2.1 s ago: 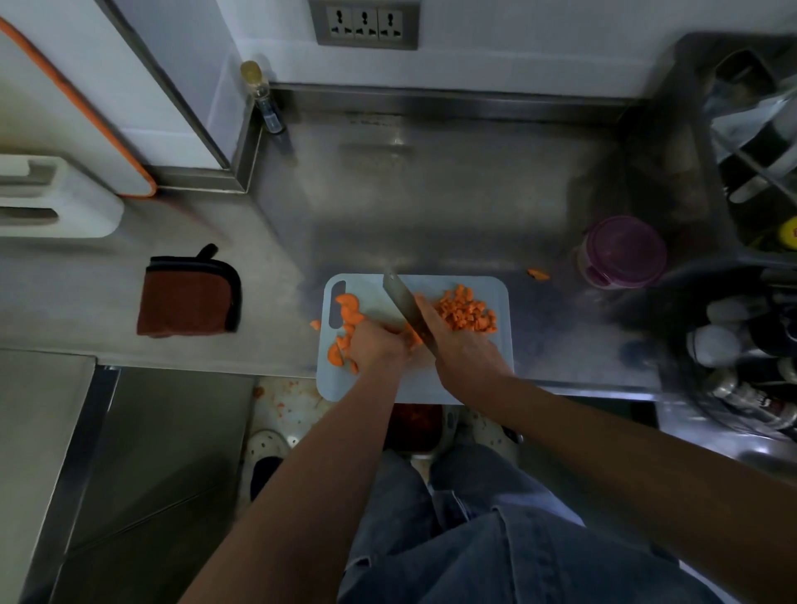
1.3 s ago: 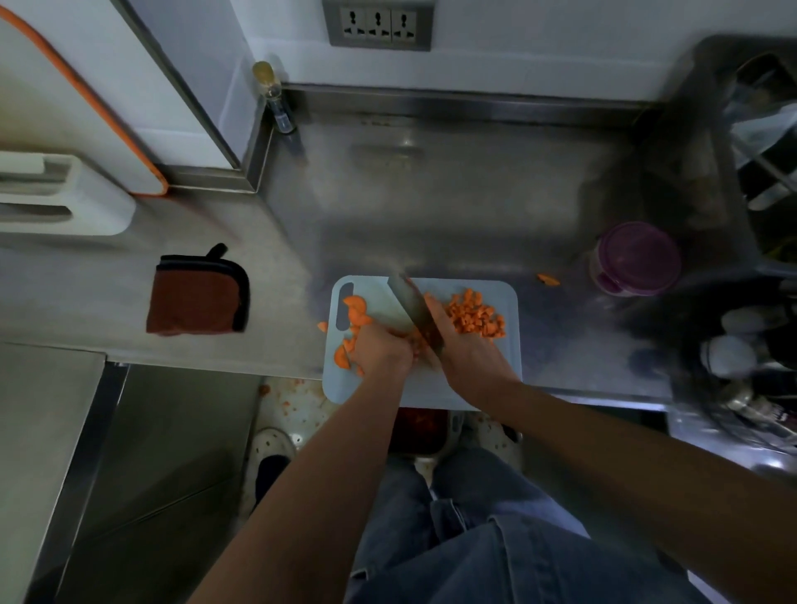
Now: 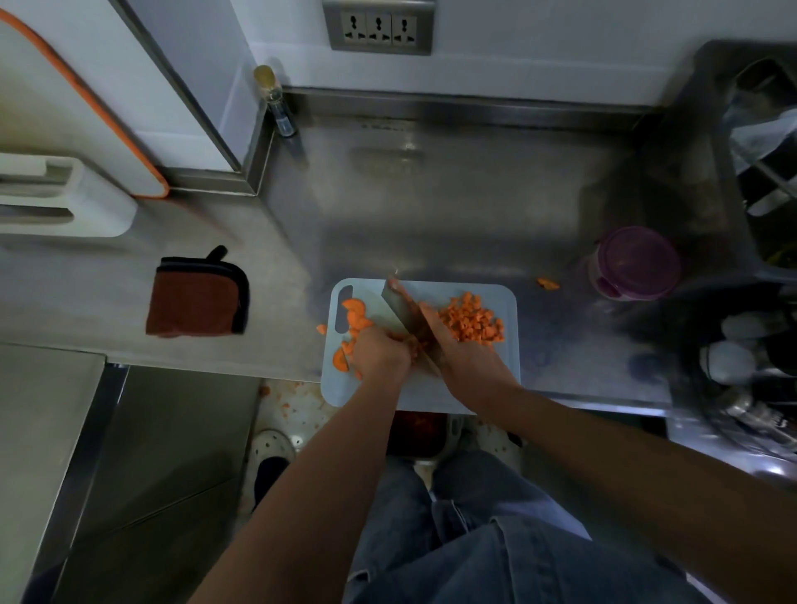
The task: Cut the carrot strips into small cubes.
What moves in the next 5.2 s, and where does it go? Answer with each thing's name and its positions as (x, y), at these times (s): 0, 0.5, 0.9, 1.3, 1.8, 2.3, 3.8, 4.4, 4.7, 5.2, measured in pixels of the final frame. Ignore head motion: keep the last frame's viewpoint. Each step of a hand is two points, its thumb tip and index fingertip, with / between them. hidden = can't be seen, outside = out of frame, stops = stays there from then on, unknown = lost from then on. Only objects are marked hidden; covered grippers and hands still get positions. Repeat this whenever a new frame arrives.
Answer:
steel cleaver with black handle: (412, 316) (456, 301) (442, 319) (425, 322) (424, 318) (417, 317) (410, 308) (401, 313) (418, 303) (474, 295)
bunch of carrot strips: (411, 342) (423, 335) (422, 344) (416, 345) (413, 342) (409, 335) (403, 338) (402, 336) (407, 331) (429, 329)
left hand: (413, 335)/(409, 346) (405, 343)/(423, 309) (420, 345)/(410, 334) (414, 345)/(409, 345) (409, 337)/(412, 337) (396, 334)/(399, 336) (399, 338)/(401, 345) (388, 337)/(396, 346) (389, 337)/(397, 337) (410, 330)/(422, 304)
right hand: (441, 353)/(427, 295) (471, 332)/(475, 274) (463, 346)/(459, 288) (459, 365)/(441, 303) (452, 353)/(440, 294) (444, 352)/(432, 291) (432, 346)/(426, 284) (427, 354)/(417, 291) (432, 335)/(429, 276) (486, 328)/(494, 272)

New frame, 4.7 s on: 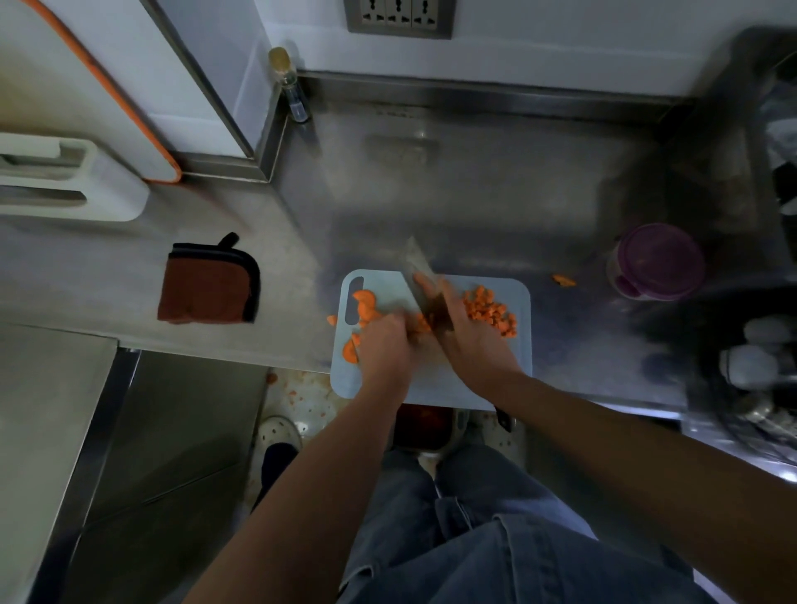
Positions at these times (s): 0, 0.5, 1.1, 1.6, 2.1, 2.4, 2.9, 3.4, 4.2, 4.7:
steel cleaver with black handle: (431, 296) (488, 290) (489, 294) (446, 309) (457, 315) (444, 317) (437, 317) (429, 319) stops
bunch of carrot strips: (418, 325) (441, 323) (447, 318) (428, 329) (431, 345) (431, 344) (429, 344) (425, 347) stops
left hand: (400, 330)/(407, 330) (421, 323)/(435, 297) (431, 320)/(437, 309) (396, 293)/(392, 315) (436, 338)/(419, 344) (419, 346)/(417, 344) (418, 344)/(418, 347) (419, 343)/(418, 340) (414, 346)/(417, 351) (419, 344)/(415, 351)
right hand: (444, 329)/(443, 269) (499, 324)/(510, 268) (502, 329)/(512, 270) (466, 339)/(465, 284) (476, 347)/(474, 287) (467, 348)/(460, 291) (464, 349)/(457, 290) (458, 356)/(449, 295) (454, 355)/(447, 295) (452, 358)/(443, 300)

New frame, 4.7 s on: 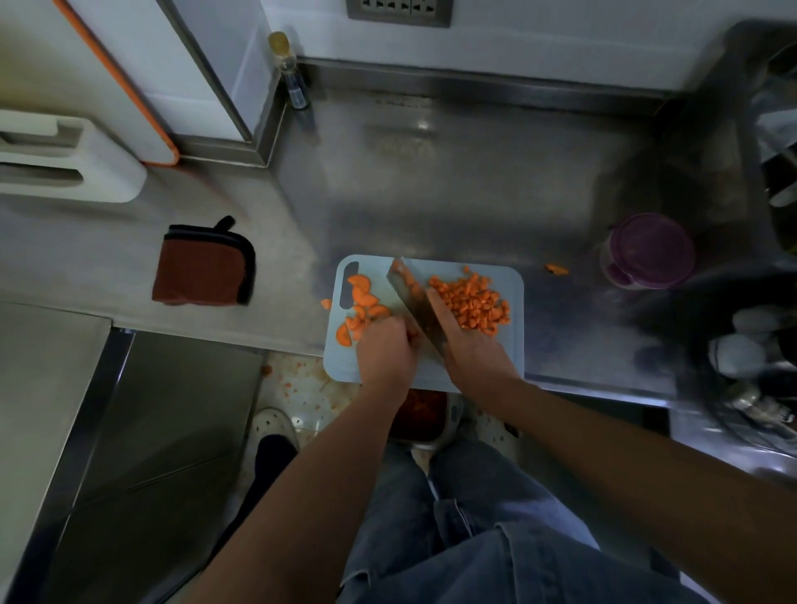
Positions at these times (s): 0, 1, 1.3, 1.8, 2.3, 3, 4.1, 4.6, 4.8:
steel cleaver with black handle: (420, 305) (446, 323) (429, 316) (426, 299) (445, 306) (436, 313) (431, 314) (426, 312) (434, 298)
stack of carrot slices: hidden hidden hidden (359, 318) (418, 325) (417, 329) (423, 339) (418, 335) (424, 330)
left hand: (412, 329)/(408, 336) (405, 351)/(394, 348) (363, 327)/(335, 313) (373, 319)/(360, 310) (430, 323)/(423, 330) (430, 320)/(424, 330) (424, 331)/(426, 333) (422, 329)/(427, 333) (420, 324)/(422, 339)
right hand: (445, 342)/(437, 283) (468, 357)/(464, 296) (453, 342)/(445, 281) (444, 329)/(448, 276) (463, 340)/(466, 282) (459, 354)/(460, 296) (463, 362)/(448, 297) (461, 359)/(447, 298) (459, 335)/(458, 276)

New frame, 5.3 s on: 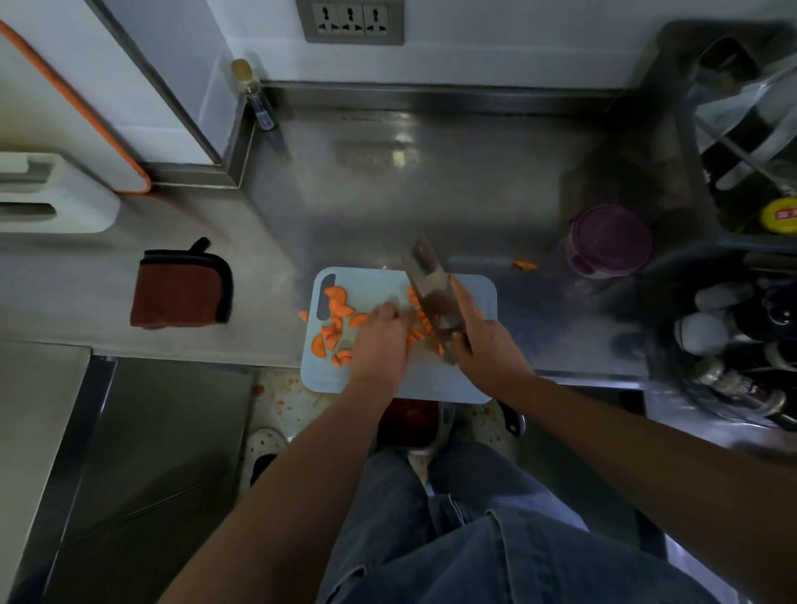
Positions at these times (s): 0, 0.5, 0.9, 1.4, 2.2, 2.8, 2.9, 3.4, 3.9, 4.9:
steel cleaver with black handle: (435, 296) (414, 311) (403, 306) (404, 309) (391, 304) (394, 305) (394, 305) (393, 306) (389, 307) (419, 314)
stack of carrot slices: (412, 331) (404, 338) (400, 338) (401, 335) (395, 335) (395, 331) (395, 332) (398, 337) (398, 343) hidden
left hand: (395, 331)/(408, 315) (400, 336)/(397, 331) (401, 336)/(399, 338) (395, 335)/(394, 328) (387, 329)/(390, 334) (397, 338)/(386, 332) (389, 337)/(385, 333) (390, 335)/(388, 339) (386, 335)/(386, 339) (389, 356)/(380, 355)
right hand: (458, 330)/(455, 274) (439, 343)/(429, 287) (436, 346)/(419, 285) (430, 342)/(422, 286) (426, 348)/(408, 289) (430, 348)/(410, 289) (429, 347)/(411, 288) (417, 340)/(409, 284) (418, 353)/(404, 292) (438, 347)/(433, 285)

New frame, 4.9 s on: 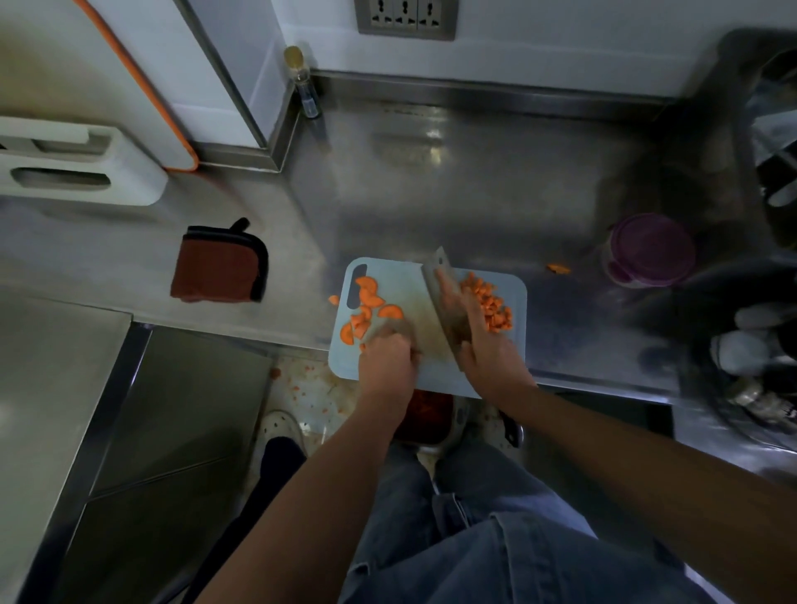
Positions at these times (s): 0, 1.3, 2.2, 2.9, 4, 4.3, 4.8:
steel cleaver with black handle: (450, 308) (435, 290) (436, 292) (440, 308) (424, 306) stops
stack of carrot slices: (371, 298) (392, 308) (398, 320) (422, 325) (424, 331) stops
left hand: (415, 347)/(405, 346) (385, 307)/(389, 298) (385, 317)/(391, 307) (423, 316)/(417, 328) (426, 336)/(418, 338) (425, 333)/(420, 337) (422, 334)/(415, 342)
right hand: (465, 342)/(467, 280) (456, 321)/(456, 272) (455, 322)/(460, 275) (459, 352)/(462, 296) (461, 358)/(439, 295) (460, 361)/(443, 301) (458, 346)/(446, 288)

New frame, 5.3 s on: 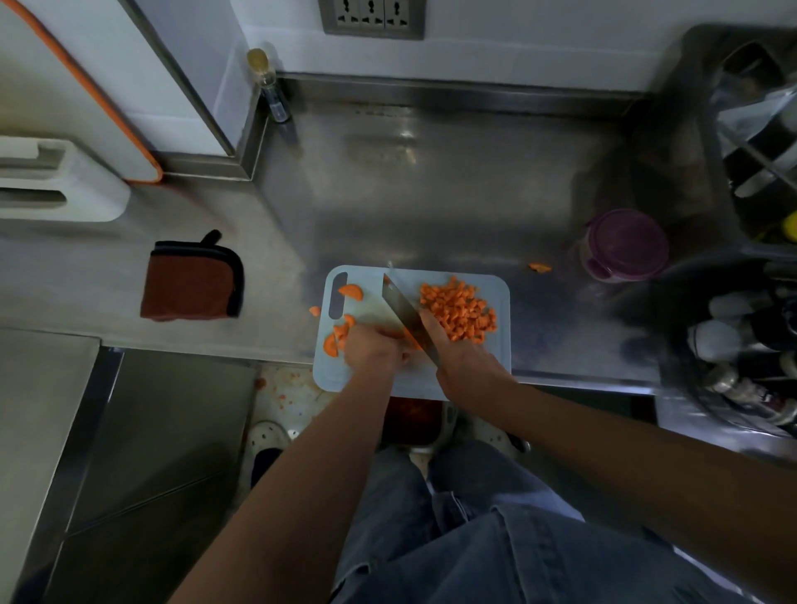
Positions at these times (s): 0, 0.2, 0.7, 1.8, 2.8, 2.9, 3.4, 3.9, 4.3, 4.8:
steel cleaver with black handle: (410, 318) (407, 316) (409, 316) (428, 316) (415, 315) (413, 314) (417, 311) (417, 310) (408, 314) (404, 310)
left hand: (411, 340)/(406, 345) (410, 345)/(406, 342) (410, 339)/(407, 343) (405, 335)/(397, 326) (406, 338)/(402, 331) (408, 340)/(402, 331) (405, 339)/(404, 335) (392, 319)/(391, 322) (396, 332)/(395, 329) (394, 337)/(394, 332)
right hand: (444, 364)/(424, 303) (443, 363)/(423, 304) (446, 360)/(426, 303) (449, 343)/(446, 290) (450, 363)/(430, 302) (449, 362)/(429, 303) (444, 349)/(437, 293) (444, 350)/(434, 294) (442, 362)/(424, 301) (440, 357)/(423, 297)

